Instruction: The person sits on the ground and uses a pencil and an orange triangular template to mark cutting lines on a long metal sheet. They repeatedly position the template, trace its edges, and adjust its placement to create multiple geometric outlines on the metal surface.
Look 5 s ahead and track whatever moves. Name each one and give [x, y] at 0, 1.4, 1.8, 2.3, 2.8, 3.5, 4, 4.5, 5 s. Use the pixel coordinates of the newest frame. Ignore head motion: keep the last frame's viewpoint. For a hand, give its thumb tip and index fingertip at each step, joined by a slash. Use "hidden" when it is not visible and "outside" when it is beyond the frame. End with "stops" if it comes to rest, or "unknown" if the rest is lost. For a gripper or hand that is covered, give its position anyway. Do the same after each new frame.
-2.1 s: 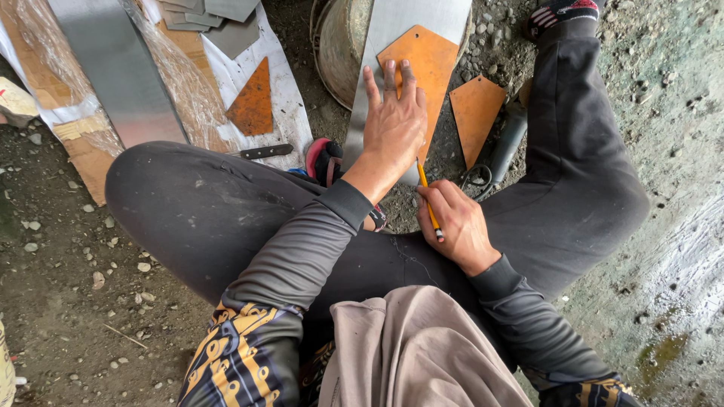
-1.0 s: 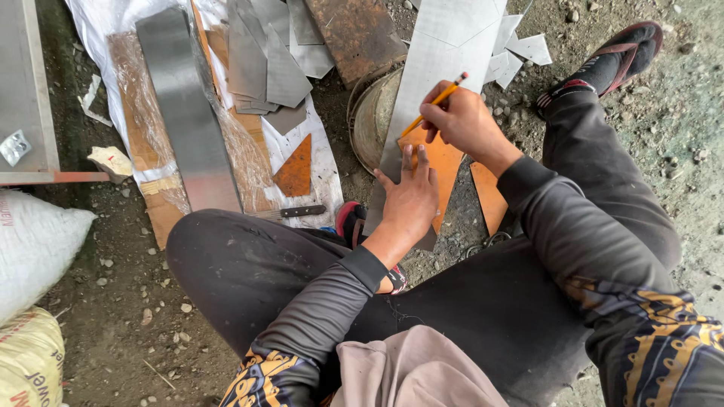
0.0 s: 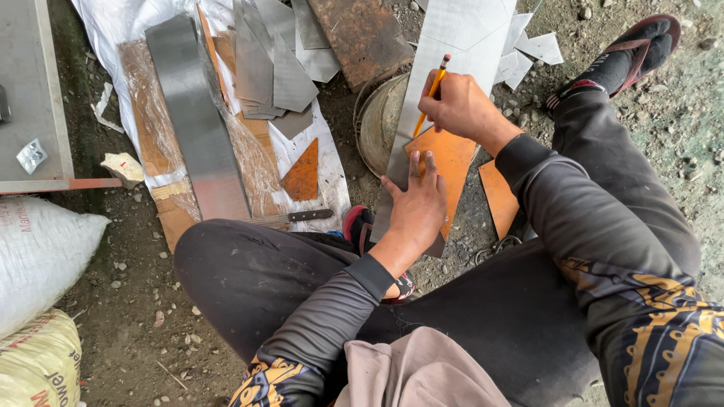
yellow pencil: [431, 96] [462, 84] [485, 99] [492, 109] [518, 153] [465, 207] [477, 245] [564, 209] [546, 190]
orange five-sided template: [445, 167] [446, 165] [446, 165] [446, 169] [443, 168] [432, 220] [430, 260] [551, 197] [546, 188]
rusty orange triangular template: [302, 175] [302, 175] [302, 175] [302, 175] [302, 175] [305, 172] [307, 169] [303, 180] [373, 136]
left hand: [438, 210]/[430, 180] [440, 213]/[430, 179] [434, 207]/[429, 179] [432, 203]/[427, 180] [429, 198]/[426, 179] [346, 172]/[318, 146] [304, 179]/[295, 179] [295, 177]/[288, 174] [355, 142]/[349, 136]
right hand: [425, 101]/[429, 105] [455, 88]/[460, 89] [473, 102]/[476, 105] [480, 111]/[483, 114] [498, 159]/[506, 167] [451, 213]/[458, 222] [466, 257]/[474, 257] [544, 203]/[544, 208] [537, 182]/[536, 186]

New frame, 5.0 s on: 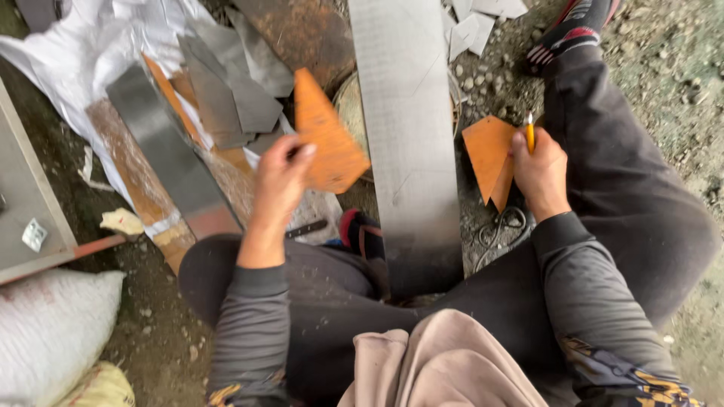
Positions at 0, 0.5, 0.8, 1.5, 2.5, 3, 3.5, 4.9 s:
yellow pencil: [529, 140] [536, 132] [569, 127] [549, 130] [473, 138] [461, 133] [466, 142] [465, 147]
rusty orange triangular template: [326, 138] [486, 92] [513, 91] [503, 103] [431, 134] [420, 125] [421, 124] [421, 117]
long metal sheet with pencil marks: [407, 113] [403, 106] [413, 117] [407, 114] [385, 103] [381, 93] stops
left hand: [312, 148]/[308, 143] [367, 134]/[359, 138] [371, 157]/[382, 177] [395, 152]/[376, 181] [381, 161]/[364, 189] [413, 170]/[402, 124] [411, 170]/[400, 122] [406, 167]/[398, 117]
right hand: [516, 134]/[519, 138] [507, 116]/[509, 113] [540, 111]/[541, 108] [524, 117]/[525, 116] [454, 142]/[458, 136] [445, 139]/[455, 127] [446, 145]/[453, 140] [448, 147]/[451, 137]

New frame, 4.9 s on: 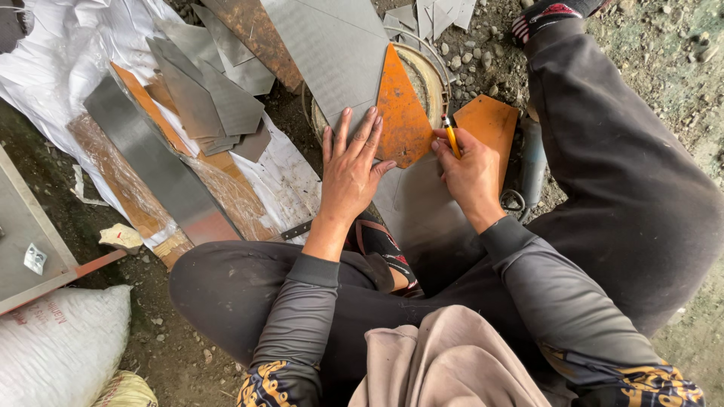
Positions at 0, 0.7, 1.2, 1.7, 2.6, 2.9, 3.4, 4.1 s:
long metal sheet with pencil marks: [356, 90] [359, 87] [360, 74] stops

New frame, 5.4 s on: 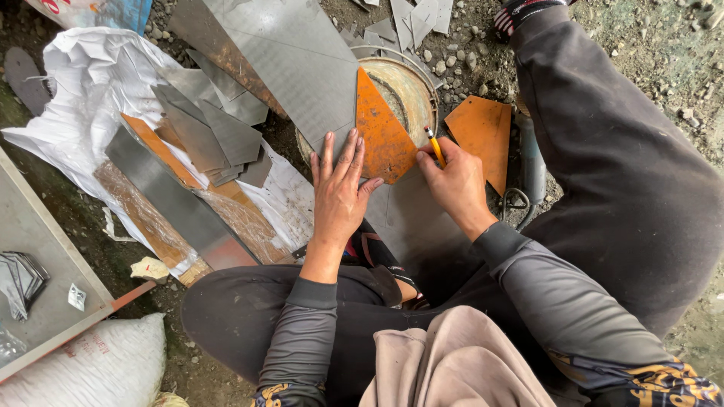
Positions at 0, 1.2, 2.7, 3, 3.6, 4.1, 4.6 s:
yellow pencil: [437, 150] [458, 159] [422, 221] [408, 228] [482, 162] [312, 130] [314, 123]
rusty orange triangular template: [381, 133] [384, 129] [383, 105] [375, 110] [371, 131] [375, 136] [377, 137]
left hand: [382, 183]/[363, 139] [383, 173]/[379, 168] [401, 133]/[395, 117] [404, 135]/[397, 121] [375, 157]/[363, 131] [378, 152]/[363, 126] [382, 151]/[369, 127]
right hand: [421, 155]/[425, 153] [451, 151]/[449, 157] [410, 218]/[408, 212] [405, 224]/[400, 211] [476, 152]/[481, 161] [307, 137]/[320, 136] [309, 126]/[321, 126]

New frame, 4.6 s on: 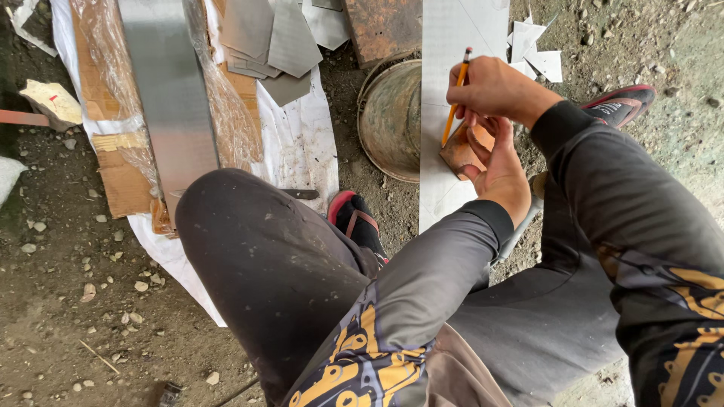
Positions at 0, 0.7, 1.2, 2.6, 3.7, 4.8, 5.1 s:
yellow pencil: [456, 97] [513, 21] [586, 135] [611, 266] [593, 250] [585, 255] [587, 251]
rusty orange triangular template: [466, 147] [495, 138] [502, 139] [615, 262] [540, 242] hidden hidden
long metal sheet with pencil marks: [447, 90] [447, 90] [447, 90] [475, 133] [114, 119] [243, 140] [243, 140]
left hand: [462, 161]/[464, 135] [462, 161]/[467, 134] [460, 167]/[466, 137] [446, 161]/[441, 183] [66, 42]/[93, 85] [222, 135]/[194, 133] [213, 242]/[224, 253]
right hand: [451, 97]/[457, 105] [513, 30]/[520, 24] [575, 133]/[569, 134] [607, 242]/[599, 244] [581, 231]/[577, 235] [569, 244]/[567, 244] [562, 237]/[562, 236]

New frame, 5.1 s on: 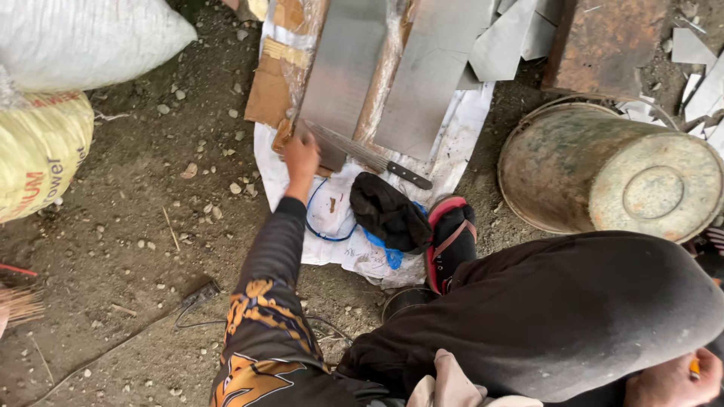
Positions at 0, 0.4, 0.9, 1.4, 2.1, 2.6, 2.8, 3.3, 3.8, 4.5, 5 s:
yellow pencil: [695, 367] [603, 253] [501, 127] [445, 153] [412, 163] [414, 129] stops
rusty orange triangular template: hidden [643, 206] [468, 48] [501, 40] stops
black-handled knife: [379, 162] [379, 162] [379, 162] [370, 139] [390, 151] [399, 154] stops
left hand: [312, 131]/[315, 147] [385, 177]/[379, 176] [350, 148]/[353, 153] [351, 142]/[343, 152] [353, 168]/[359, 163] [343, 177]/[344, 176] [344, 176]/[345, 176] [344, 178]/[347, 179] [344, 179]/[346, 179] [342, 180]/[346, 180] [336, 178]/[345, 176]
right hand: [673, 337]/[674, 336] [658, 201]/[666, 200] [491, 113]/[481, 118] [432, 160]/[434, 155] [409, 183]/[406, 171] [422, 178]/[424, 164] stops

